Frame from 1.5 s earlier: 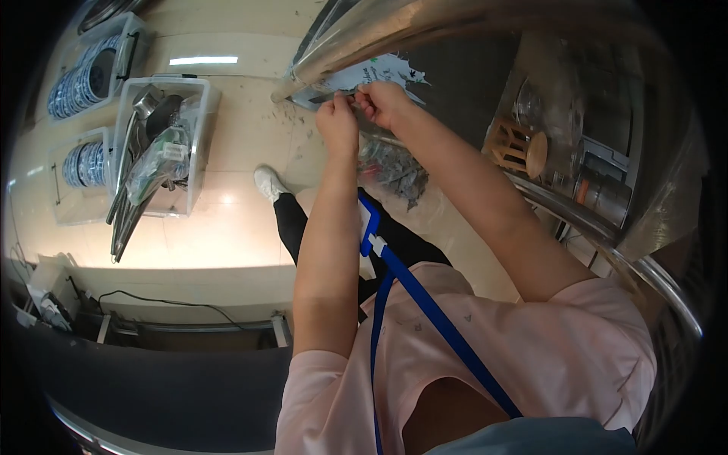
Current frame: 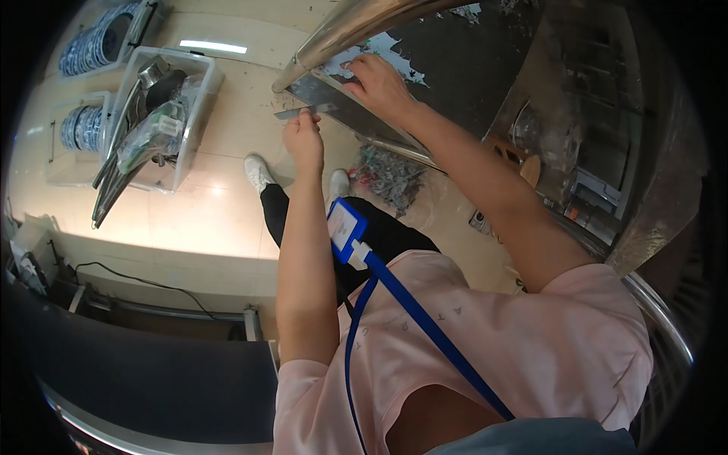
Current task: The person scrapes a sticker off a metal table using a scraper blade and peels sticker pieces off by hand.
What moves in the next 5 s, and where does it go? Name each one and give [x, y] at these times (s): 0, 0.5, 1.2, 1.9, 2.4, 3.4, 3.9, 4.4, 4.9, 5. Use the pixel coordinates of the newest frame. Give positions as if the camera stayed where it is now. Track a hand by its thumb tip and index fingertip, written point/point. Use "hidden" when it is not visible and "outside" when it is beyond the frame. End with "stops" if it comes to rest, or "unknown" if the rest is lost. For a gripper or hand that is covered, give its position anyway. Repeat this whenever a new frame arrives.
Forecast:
metal scraper blade: [303, 111] [292, 117] [332, 102] [351, 84] [354, 91] hidden hidden [327, 121] [315, 121] [314, 121]
left hand: [305, 109]/[316, 119] [296, 116]/[307, 126] [331, 99]/[341, 112] [348, 83]/[358, 95] [344, 82]/[347, 90] [343, 74]/[338, 80] [346, 72]/[341, 80] [324, 117]/[328, 133] [303, 117]/[309, 131] [301, 119]/[309, 131]
right hand: [349, 81]/[352, 69] [342, 73]/[345, 70] [344, 70]/[345, 65] [375, 85]/[372, 94] [377, 89]/[377, 93] [368, 82]/[370, 84] [368, 89]/[368, 92] [334, 70]/[347, 61] [329, 63]/[334, 60] [334, 63]/[339, 60]

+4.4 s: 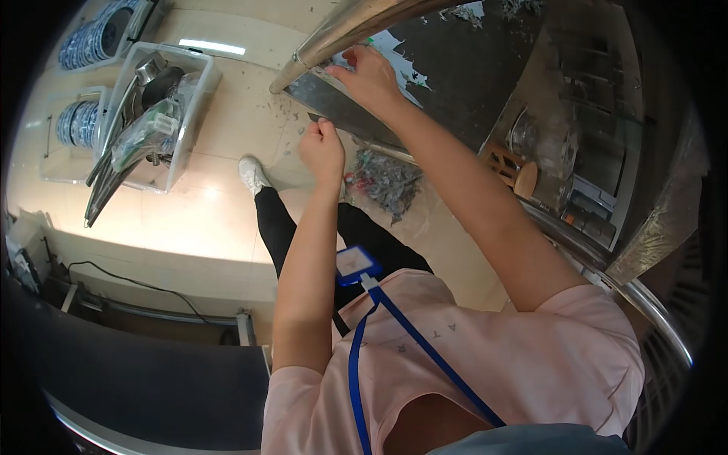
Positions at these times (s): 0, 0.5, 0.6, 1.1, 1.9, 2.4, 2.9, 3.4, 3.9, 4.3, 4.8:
metal scraper blade: [328, 122] [314, 121] [313, 121] [322, 116] [348, 80] [346, 78] [347, 78] [328, 75] [332, 77] [335, 78] [320, 112]
left hand: [324, 118]/[328, 134] [303, 117]/[308, 132] [301, 119]/[308, 132] [310, 113]/[320, 125] [341, 79]/[351, 88] [338, 77]/[346, 87] [340, 77]/[345, 88] [341, 70]/[342, 82] [346, 75]/[341, 86] [346, 78]/[344, 85] [303, 110]/[315, 122]
right hand: [336, 69]/[350, 60] [331, 61]/[337, 59] [337, 61]/[342, 60] [336, 63]/[343, 57] [371, 78]/[372, 83] [367, 73]/[367, 76] [370, 76]/[371, 79] [367, 79]/[369, 79] [365, 88]/[367, 87] [375, 87]/[371, 91] [343, 74]/[348, 62]

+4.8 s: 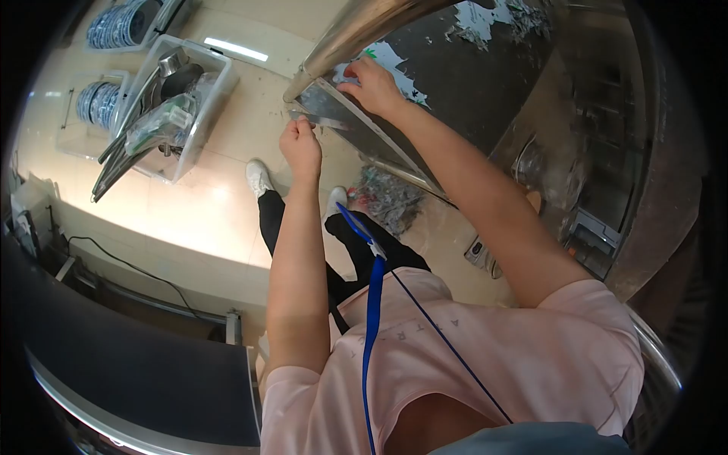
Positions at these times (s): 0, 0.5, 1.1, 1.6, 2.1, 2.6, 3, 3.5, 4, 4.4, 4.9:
metal scraper blade: [318, 121] [322, 130] [355, 97] [350, 98] [352, 97] [354, 96] [356, 95] [359, 95] [362, 94] [364, 91] [375, 106]
left hand: [303, 117]/[313, 129] [306, 125]/[317, 137] [343, 90]/[347, 97] [344, 92]/[341, 98] [350, 88]/[344, 97] [347, 90]/[348, 101] [350, 88]/[345, 98] [348, 86]/[345, 96] [349, 88]/[350, 97] [343, 89]/[347, 96] [358, 101]/[362, 111]
right hand: [343, 86]/[349, 75] [365, 66]/[366, 65] [392, 94]/[401, 87] [374, 100]/[371, 102] [374, 95]/[371, 96] [369, 98]/[368, 98] [363, 97]/[367, 97] [370, 97]/[369, 96] [371, 93]/[370, 92] [370, 89]/[368, 89] [382, 104]/[381, 101]

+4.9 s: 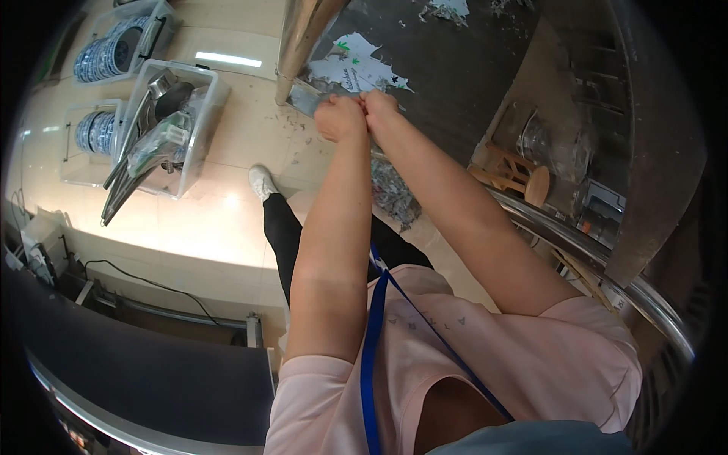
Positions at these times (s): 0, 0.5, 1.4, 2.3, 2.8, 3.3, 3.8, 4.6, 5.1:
metal scraper blade: [354, 98] [382, 120] [391, 122] [394, 125] [384, 122] [386, 118] [386, 117] [383, 111] [379, 106]
left hand: [334, 96]/[341, 105] [367, 114]/[368, 123] [385, 119]/[392, 126] [388, 126]/[397, 128] [380, 127]/[389, 132] [379, 125]/[388, 130] [380, 126]/[389, 127] [383, 118]/[393, 122] [382, 114]/[393, 112]
right hand: [361, 95]/[360, 92] [395, 114]/[392, 113] [405, 108]/[404, 110] [404, 115]/[403, 118] [398, 112]/[395, 116] [398, 110]/[396, 112] [399, 108]/[398, 111] [393, 101]/[393, 105] [391, 95]/[390, 99]

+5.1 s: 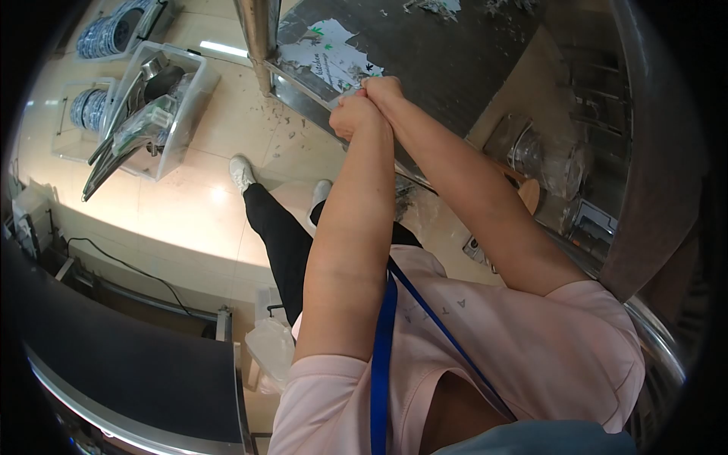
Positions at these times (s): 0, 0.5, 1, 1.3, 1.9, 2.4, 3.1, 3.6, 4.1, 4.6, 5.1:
metal scraper blade: [348, 93] [347, 93] [342, 91] [253, 115] [216, 123] [225, 119] [229, 119] [229, 124] [226, 123] [232, 117] [242, 119]
left hand: [349, 100]/[361, 99] [342, 98]/[358, 97] [316, 97]/[324, 103] [253, 113]/[263, 119] [206, 130]/[215, 133] [215, 124]/[223, 129] [218, 125]/[227, 129] [218, 129]/[227, 133] [216, 127]/[225, 132] [221, 122]/[229, 126] [230, 122]/[239, 128]
right hand: [363, 83]/[362, 87] [362, 82]/[360, 85] [371, 72]/[369, 85] [348, 74]/[356, 80] [365, 34]/[368, 32] [355, 78]/[360, 80] [350, 56]/[357, 65] [349, 76]/[354, 78] [341, 62]/[346, 60] [361, 40]/[359, 36] [411, 7]/[412, 8]

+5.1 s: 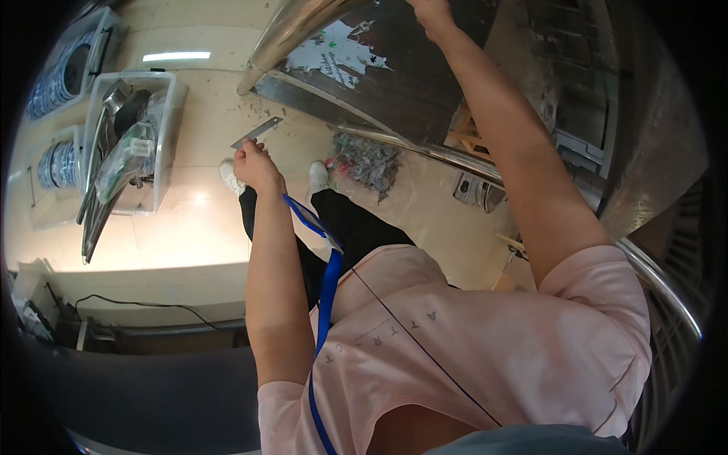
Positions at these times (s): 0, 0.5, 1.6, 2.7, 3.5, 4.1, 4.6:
metal scraper blade: [257, 132] [276, 123] [344, 103] [360, 95] [335, 89] [359, 106] [347, 102]
left hand: [246, 138]/[256, 142] [264, 129]/[275, 136] [334, 97]/[341, 106] [347, 94]/[345, 103] [344, 90]/[350, 98] [356, 108]/[360, 113] [349, 100]/[353, 108]
right hand: outside outside [366, 96]/[364, 101] [360, 91]/[360, 90] [359, 80]/[359, 79] [370, 100]/[369, 99] [364, 96]/[363, 95]

